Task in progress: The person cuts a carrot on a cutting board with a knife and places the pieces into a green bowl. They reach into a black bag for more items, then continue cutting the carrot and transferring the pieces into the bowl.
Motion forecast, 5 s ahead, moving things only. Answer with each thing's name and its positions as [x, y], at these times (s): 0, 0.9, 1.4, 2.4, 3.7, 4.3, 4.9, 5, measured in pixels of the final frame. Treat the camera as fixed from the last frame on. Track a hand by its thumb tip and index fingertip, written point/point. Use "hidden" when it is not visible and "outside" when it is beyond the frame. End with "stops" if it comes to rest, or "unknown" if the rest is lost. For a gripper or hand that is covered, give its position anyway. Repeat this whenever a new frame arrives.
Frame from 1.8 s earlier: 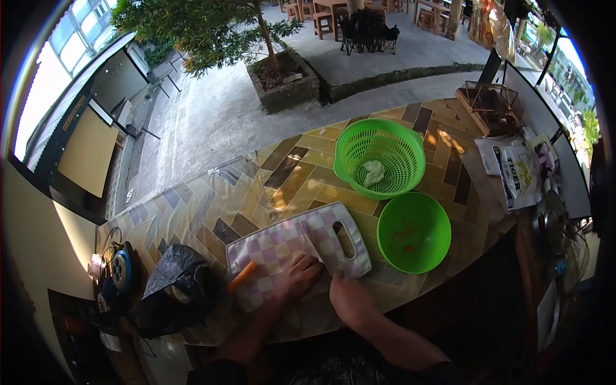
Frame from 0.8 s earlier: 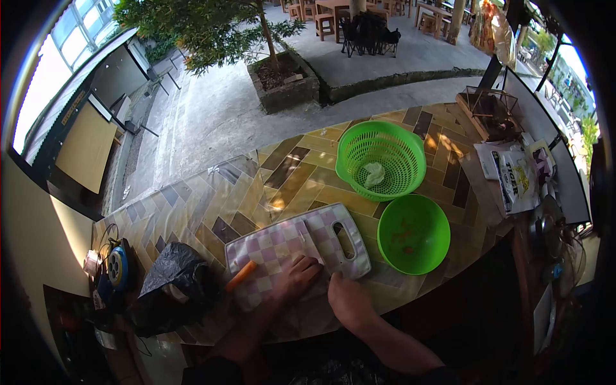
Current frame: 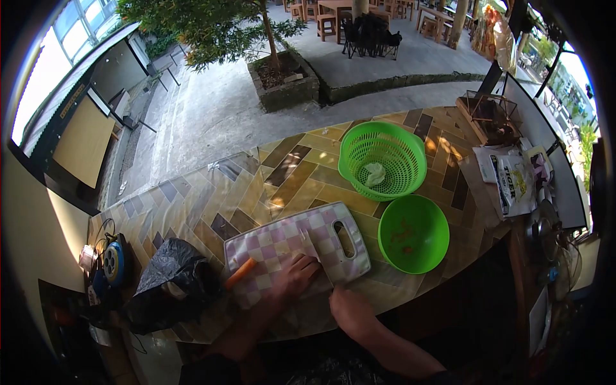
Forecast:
large kitchen knife: [321, 264] [319, 263] [316, 254] [317, 261] [317, 256] [314, 256] [346, 262] [352, 267]
left hand: [316, 273]/[320, 266] [315, 274]/[319, 264] [314, 275]/[319, 265] [315, 270]/[316, 265] [313, 271]/[316, 263] [314, 268]/[314, 262] [320, 273]/[322, 257] [327, 279]/[333, 264]
right hand: [331, 294]/[340, 295] [331, 292]/[337, 293] [328, 284]/[334, 282] [328, 290]/[333, 289] [323, 284]/[332, 287] [324, 280]/[330, 281] [351, 282]/[360, 292] [357, 286]/[367, 296]

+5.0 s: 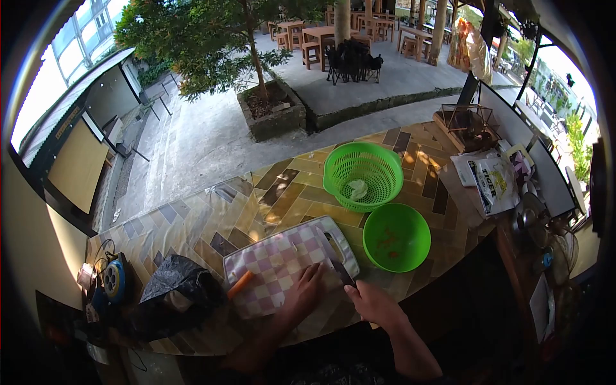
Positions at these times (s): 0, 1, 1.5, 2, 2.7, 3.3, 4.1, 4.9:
large kitchen knife: [341, 269] [426, 240] [430, 236] [432, 233] [385, 253] [316, 275] [317, 276] [309, 262]
left hand: [320, 285]/[324, 270] [390, 243]/[394, 238] [391, 245]/[390, 242] [399, 255]/[396, 254] [296, 283]/[297, 273] [310, 278]/[311, 271] [312, 279]/[313, 272] [307, 280]/[311, 273]
right hand: [347, 286]/[358, 296] [430, 263]/[429, 278] [434, 256]/[440, 272] [438, 251]/[441, 265] [397, 274]/[405, 285] [325, 299]/[338, 303] [326, 303]/[335, 309] [319, 290]/[327, 293]

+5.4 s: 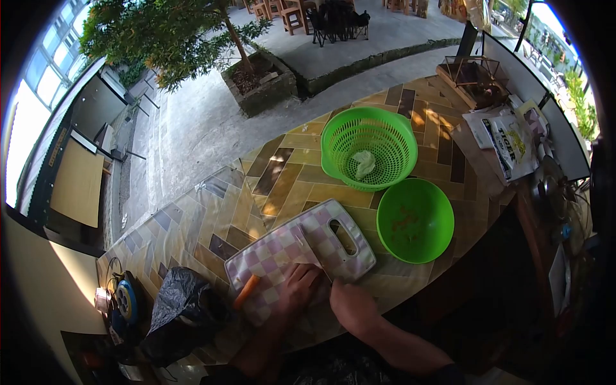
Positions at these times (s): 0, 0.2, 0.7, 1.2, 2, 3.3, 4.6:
right hand: [334, 290]/[341, 293] [337, 295]/[342, 297] [335, 297]/[341, 298] [333, 291]/[337, 291] [330, 294]/[336, 295] [327, 289]/[332, 290] [324, 299]/[334, 301]

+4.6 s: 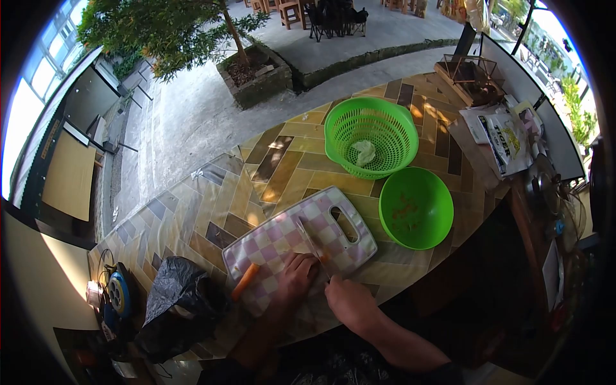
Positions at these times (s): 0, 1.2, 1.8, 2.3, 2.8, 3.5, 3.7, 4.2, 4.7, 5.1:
large kitchen knife: [317, 254] [317, 252] [316, 250] [315, 249] [314, 250] [320, 257] [314, 263] [318, 259] [321, 269] [351, 280]
long orange carrot: [244, 280] [244, 280] [244, 280] [244, 280] [244, 280] [244, 280] [243, 276] [255, 287] [269, 297] [282, 294]
left hand: [317, 267]/[316, 261] [318, 268]/[317, 261] [317, 268]/[316, 262] [318, 265]/[311, 263] [317, 265]/[305, 266] [297, 272]/[293, 269] [264, 274]/[257, 263] [276, 279]/[272, 268] [317, 292]/[338, 273] [309, 278]/[314, 250]
right hand: [327, 287]/[337, 289] [327, 283]/[335, 286] [331, 283]/[334, 286] [329, 281]/[333, 284] [329, 286]/[331, 288] [335, 281]/[345, 280] [324, 289]/[336, 286] [336, 286]/[349, 276] [346, 299]/[357, 289] [377, 303]/[387, 292]

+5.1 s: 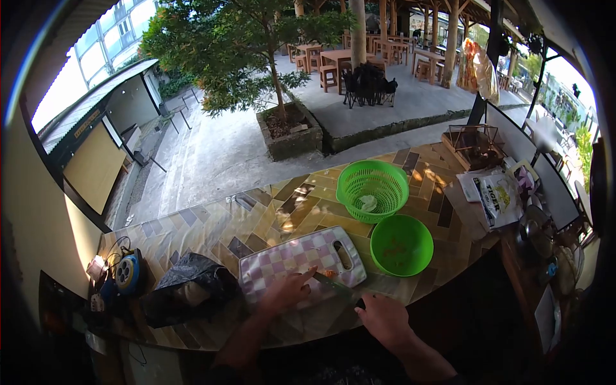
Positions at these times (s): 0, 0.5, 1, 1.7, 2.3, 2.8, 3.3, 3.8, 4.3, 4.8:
large kitchen knife: [340, 289] [335, 278] [330, 277] [332, 284] [319, 272] [315, 273] [319, 286] [322, 281] [312, 275] [311, 274]
long orange carrot: [281, 299] [297, 298] [286, 286] [288, 281] [297, 296] [276, 287] [284, 292] [297, 279] hidden hidden
left hand: [307, 288]/[315, 267] [294, 279]/[299, 263] [274, 277]/[269, 275] [287, 288]/[284, 282] [299, 305]/[292, 293] [275, 284]/[277, 281] [289, 300]/[285, 286] [300, 282]/[298, 276] stops
right hand: [358, 311]/[368, 305] [350, 299]/[359, 308] [343, 298]/[347, 303] [335, 306]/[340, 309] [306, 295]/[308, 289] [304, 305]/[308, 302] [323, 304]/[326, 310] [326, 297]/[329, 291] [319, 303]/[324, 285] [318, 302]/[323, 284]

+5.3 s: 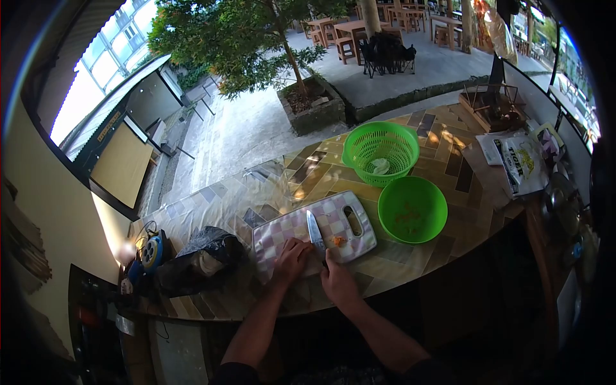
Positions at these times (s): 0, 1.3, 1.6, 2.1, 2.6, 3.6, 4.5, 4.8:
large kitchen knife: [318, 240] [315, 248] [314, 251] [313, 251] [311, 250] [307, 252] [303, 259] [300, 260]
right hand: [322, 270]/[329, 251] [319, 277]/[328, 259] [318, 278]/[327, 261] [314, 280]/[324, 263] [311, 278]/[322, 261] [302, 283]/[315, 267] [298, 292]/[312, 274] [297, 291]/[309, 273]

